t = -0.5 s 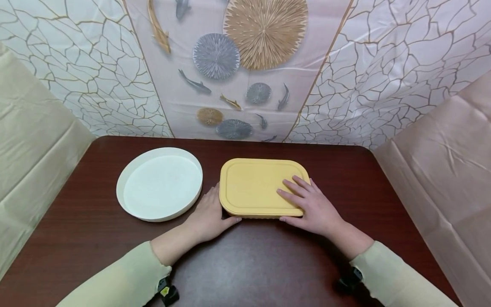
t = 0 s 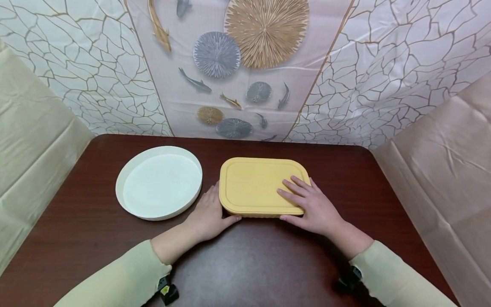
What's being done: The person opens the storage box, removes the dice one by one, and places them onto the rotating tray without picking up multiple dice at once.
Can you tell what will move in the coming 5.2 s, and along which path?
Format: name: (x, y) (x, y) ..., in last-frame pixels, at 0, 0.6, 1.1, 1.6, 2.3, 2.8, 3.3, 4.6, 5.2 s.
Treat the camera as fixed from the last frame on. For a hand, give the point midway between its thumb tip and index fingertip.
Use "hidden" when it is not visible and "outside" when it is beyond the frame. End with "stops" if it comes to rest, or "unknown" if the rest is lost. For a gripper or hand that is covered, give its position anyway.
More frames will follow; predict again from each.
yellow plastic box lid: (265, 186) (265, 184) (265, 184) (265, 183) (266, 174) (274, 158) (307, 146) (353, 177) (345, 191)
right hand: (283, 203) (285, 203) (286, 203) (292, 198) (305, 181) (320, 169) (349, 168) (387, 195) (379, 205)

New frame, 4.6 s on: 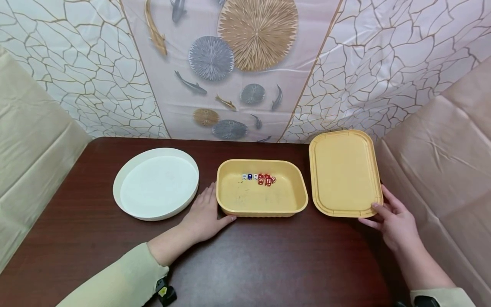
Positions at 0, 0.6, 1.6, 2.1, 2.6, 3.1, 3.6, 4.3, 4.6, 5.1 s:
yellow plastic box lid: (345, 174) (338, 188) stops
right hand: (379, 191) (371, 202) (371, 206) (370, 207) (371, 198) (356, 183) (328, 171) (297, 169) (286, 170) (278, 175)

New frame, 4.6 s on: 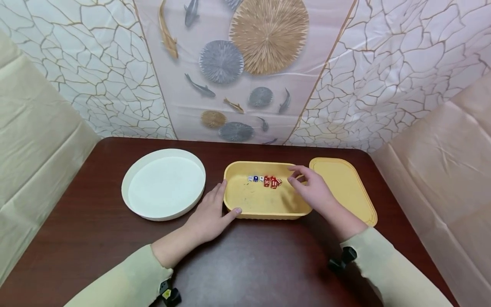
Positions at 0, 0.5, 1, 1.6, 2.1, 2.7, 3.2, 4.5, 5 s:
red die with white pips: (279, 182) (279, 182) (279, 182) (279, 182) (279, 182) (281, 181) (279, 178) (267, 170) (261, 168)
right hand: (293, 173) (284, 178) (285, 181) (284, 184) (285, 185) (286, 183) (284, 178) (271, 170) (266, 169)

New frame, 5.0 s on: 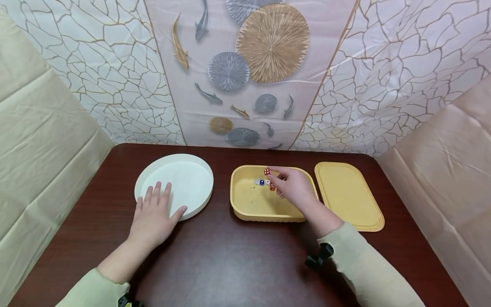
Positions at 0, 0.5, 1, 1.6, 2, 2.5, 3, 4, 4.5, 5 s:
red die with white pips: (267, 171) (258, 169) (238, 164) (215, 166) (198, 170) (187, 185) (188, 194) stops
right hand: (271, 172) (261, 169) (241, 164) (219, 168) (203, 173) (192, 186) (196, 197) (204, 171) (235, 167) (267, 174)

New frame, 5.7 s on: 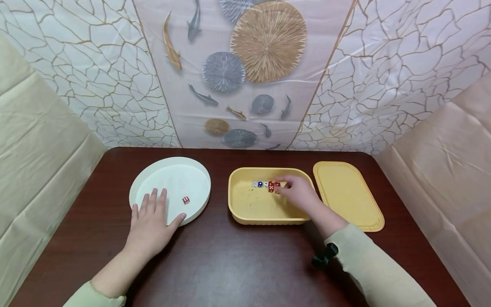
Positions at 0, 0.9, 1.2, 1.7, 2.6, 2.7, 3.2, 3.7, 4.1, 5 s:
red die with white pips: (277, 190) (278, 190) (278, 190) (278, 192) (278, 187) (278, 186) (269, 182) (246, 176) (216, 174) (180, 181)
right hand: (279, 185) (284, 191) (284, 192) (282, 193) (280, 188) (279, 186) (275, 183) (251, 177) (221, 177) (187, 182)

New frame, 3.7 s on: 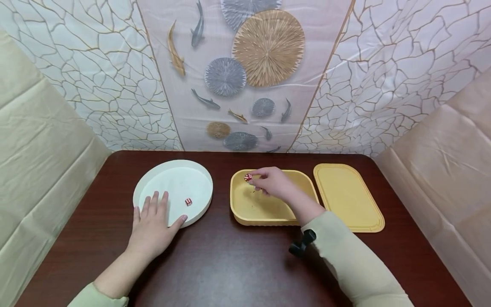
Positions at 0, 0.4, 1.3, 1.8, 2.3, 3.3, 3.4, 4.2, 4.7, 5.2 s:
red die with white pips: (248, 177) (218, 176) (183, 183) (184, 187) (187, 190) stops
right hand: (252, 179) (223, 179) (189, 184) (191, 188) (195, 190) (198, 179) (202, 177) (261, 179) (282, 185) (281, 184)

